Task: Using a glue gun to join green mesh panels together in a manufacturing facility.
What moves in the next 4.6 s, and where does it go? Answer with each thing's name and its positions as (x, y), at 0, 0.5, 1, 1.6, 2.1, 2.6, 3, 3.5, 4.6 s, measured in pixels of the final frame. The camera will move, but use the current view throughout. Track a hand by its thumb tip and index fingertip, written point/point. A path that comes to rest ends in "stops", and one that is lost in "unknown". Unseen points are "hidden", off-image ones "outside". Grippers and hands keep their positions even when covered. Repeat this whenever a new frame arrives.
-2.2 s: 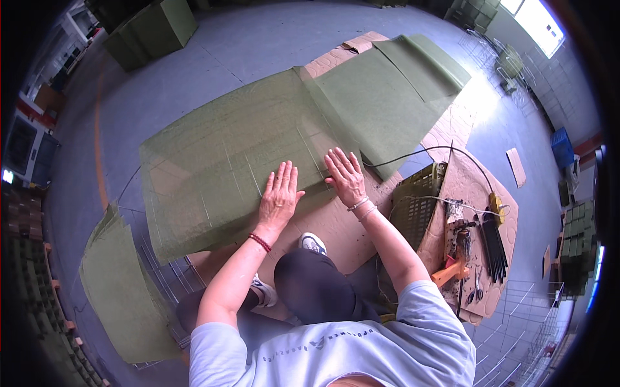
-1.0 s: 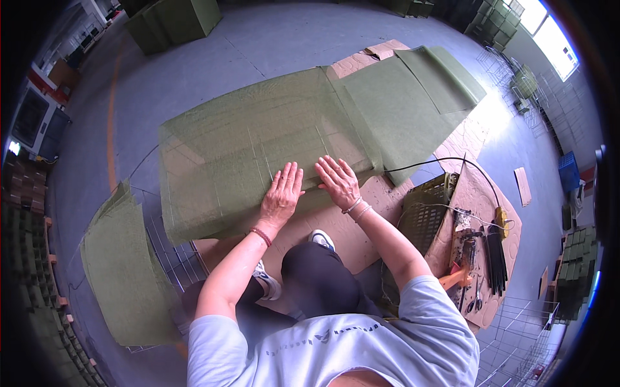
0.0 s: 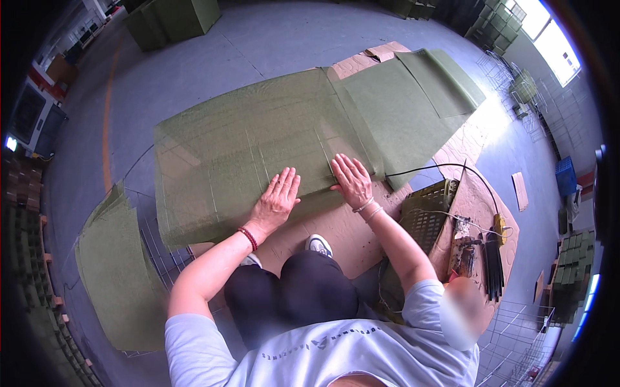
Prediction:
green mesh-covered wire frame box: (265, 153) (266, 156) (260, 157) (261, 158) (260, 159) (257, 160) (258, 157) (262, 139) (251, 146)
right hand: (330, 188)/(333, 160) (302, 199)/(301, 169) (303, 199)/(310, 169) (283, 210)/(281, 183) (332, 186)/(342, 160) (302, 191)/(305, 166) (301, 196)/(294, 175) (301, 158)/(309, 133) (282, 169)/(291, 141)

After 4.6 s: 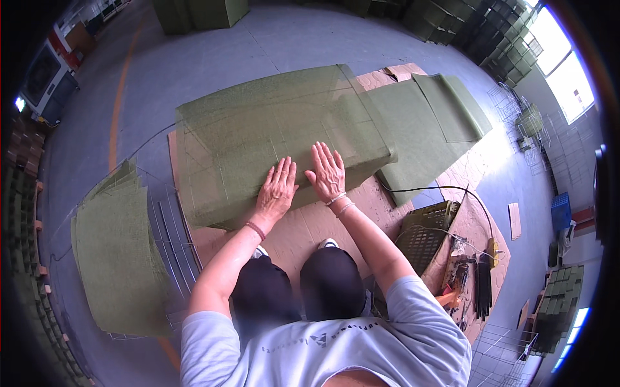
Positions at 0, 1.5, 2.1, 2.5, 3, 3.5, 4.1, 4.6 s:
orange hot glue gun: (457, 288) (457, 288) (457, 288) (457, 288) (452, 289) (473, 298) (390, 199) (255, 245)
green mesh-covered wire frame box: (281, 143) (288, 141) (287, 141) (305, 148) (305, 148) (297, 152) (273, 157) (259, 158)
left hand: (295, 186)/(292, 162) (283, 187)/(277, 164) (281, 184)/(276, 161) (279, 172)/(277, 152) (260, 193)/(269, 173) (223, 199)/(231, 188) (215, 188)/(215, 183) (216, 182)/(218, 181)
right hand: (303, 170)/(315, 145) (320, 174)/(333, 148) (361, 169)/(380, 149) (440, 225)/(456, 218) (442, 285)/(439, 299) (465, 292)/(465, 282) (395, 174)/(382, 146) (268, 247)/(266, 235)

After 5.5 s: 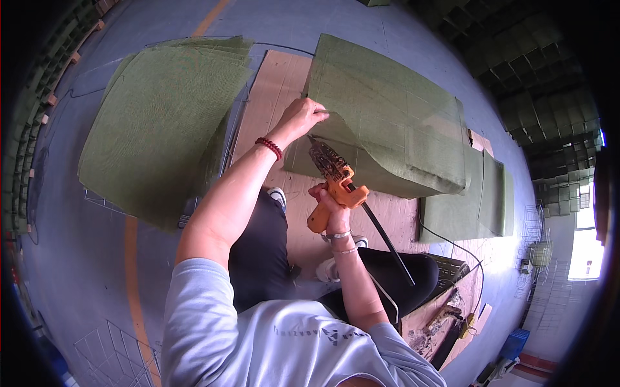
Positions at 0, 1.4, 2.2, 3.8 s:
orange hot glue gun: (337, 182) (346, 185) hidden (365, 192)

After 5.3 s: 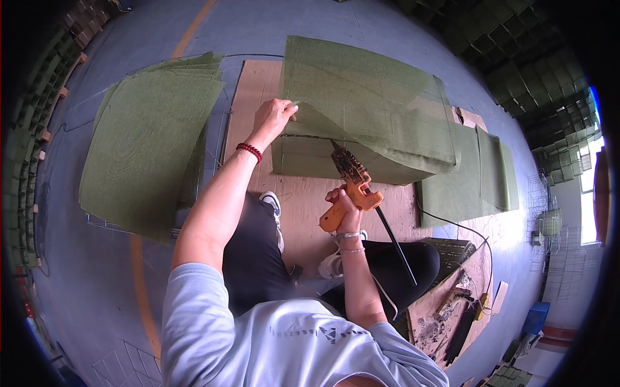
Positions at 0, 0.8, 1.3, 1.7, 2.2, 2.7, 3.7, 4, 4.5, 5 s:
orange hot glue gun: (356, 186) (365, 190) (372, 191) (378, 193) (388, 193) (392, 193) (390, 193) (388, 193) (384, 193) (380, 192)
left hand: (295, 107)/(290, 111) (295, 105)/(289, 103) (295, 104)/(288, 111) (295, 103)/(290, 111) (297, 99)/(292, 106) (301, 91)/(297, 101) stops
right hand: (340, 192)/(340, 189) (349, 194)/(348, 191) (357, 194)/(356, 191) (363, 195)/(363, 191) (372, 195)/(372, 193) (377, 194)/(375, 194) (375, 194)/(371, 196) (374, 194)/(369, 196) (370, 194)/(366, 195) (365, 194)/(364, 193)

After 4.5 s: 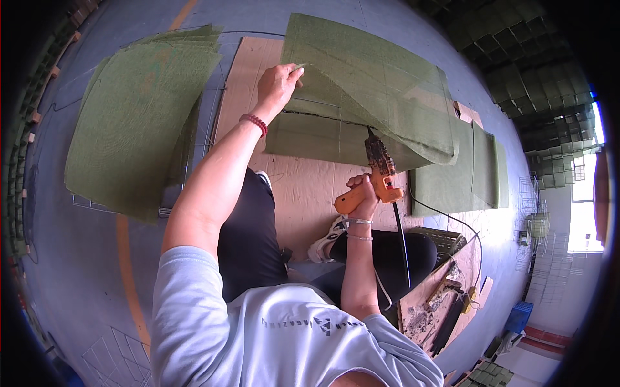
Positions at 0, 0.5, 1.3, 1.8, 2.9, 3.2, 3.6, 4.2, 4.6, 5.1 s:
orange hot glue gun: (381, 177) (377, 176) (373, 176) (368, 174) (364, 173) (361, 172) (364, 172) (349, 167) (343, 164) (337, 162)
right hand: (366, 178)/(362, 178) (361, 177)/(360, 176) (357, 177)/(357, 174) (352, 177)/(352, 175) (348, 176)/(349, 173) (344, 176)/(346, 172) (347, 176)/(348, 173) (332, 173)/(333, 170) (327, 172)/(329, 168) (321, 171)/(321, 167)

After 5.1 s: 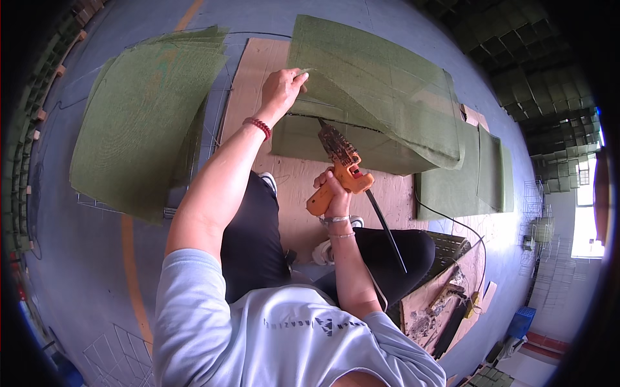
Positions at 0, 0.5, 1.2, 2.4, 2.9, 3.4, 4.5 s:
orange hot glue gun: (344, 165) (337, 164) (330, 160) (428, 222) (446, 321) (431, 316) (444, 311)
green mesh-covered wire frame box: (368, 98) (367, 97) (368, 98) (368, 105) (378, 114) (384, 113) (370, 97)
left hand: (305, 76)/(300, 77) (306, 75)/(300, 84) (307, 77)/(300, 85) (295, 80)/(293, 83) (277, 83)/(278, 87) (285, 90)/(285, 92) (284, 112)/(285, 97)
right hand: (327, 174)/(328, 171) (321, 173)/(322, 170) (313, 170)/(313, 167) (410, 228)/(412, 216) (448, 319)/(446, 315) (434, 313)/(430, 308) (309, 119)/(311, 116)

